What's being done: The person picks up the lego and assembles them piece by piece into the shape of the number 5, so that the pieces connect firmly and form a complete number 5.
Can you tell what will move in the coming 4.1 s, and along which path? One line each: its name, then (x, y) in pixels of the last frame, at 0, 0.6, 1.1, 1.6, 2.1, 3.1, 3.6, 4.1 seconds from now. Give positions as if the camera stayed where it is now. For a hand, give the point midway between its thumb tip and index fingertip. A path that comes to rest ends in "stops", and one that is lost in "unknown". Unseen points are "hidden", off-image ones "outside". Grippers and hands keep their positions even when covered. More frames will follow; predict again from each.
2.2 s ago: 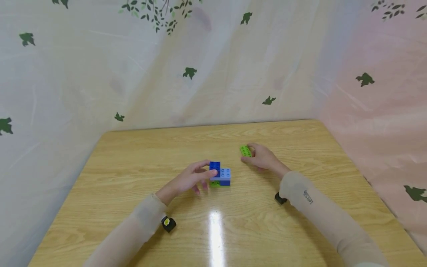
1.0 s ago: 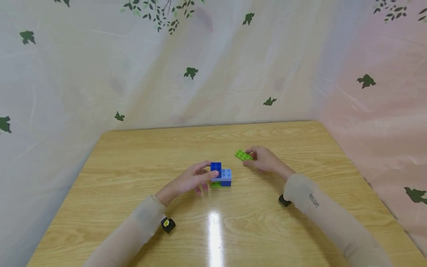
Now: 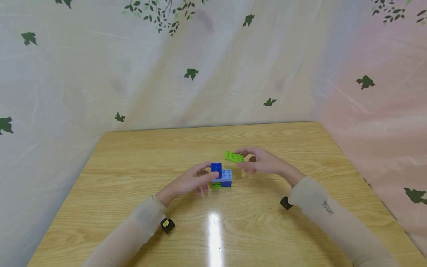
lime green flat lego plate: (234, 157) (227, 160) (222, 165) stops
right hand: (237, 160) (230, 164) (226, 167) (224, 167) stops

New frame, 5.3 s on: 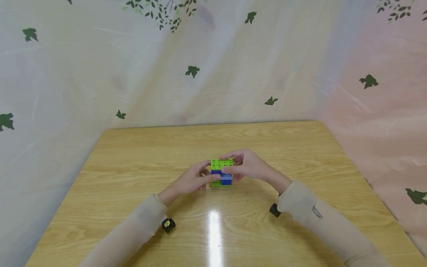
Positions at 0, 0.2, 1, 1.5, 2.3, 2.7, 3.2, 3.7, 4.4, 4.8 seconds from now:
lime green flat lego plate: (222, 164) (221, 163) (217, 157) (217, 154) (215, 150) (213, 150) (216, 148) (216, 148) stops
blue and green lego assembly: (222, 178) (221, 177) (220, 177) (219, 174) (216, 170) (215, 169) stops
left hand: (220, 173) (220, 171) (216, 167) (216, 166) (209, 155) stops
right hand: (222, 165) (223, 164) (227, 155) (227, 152) (224, 151) (223, 150) (225, 148) (226, 147) (225, 149) (222, 154)

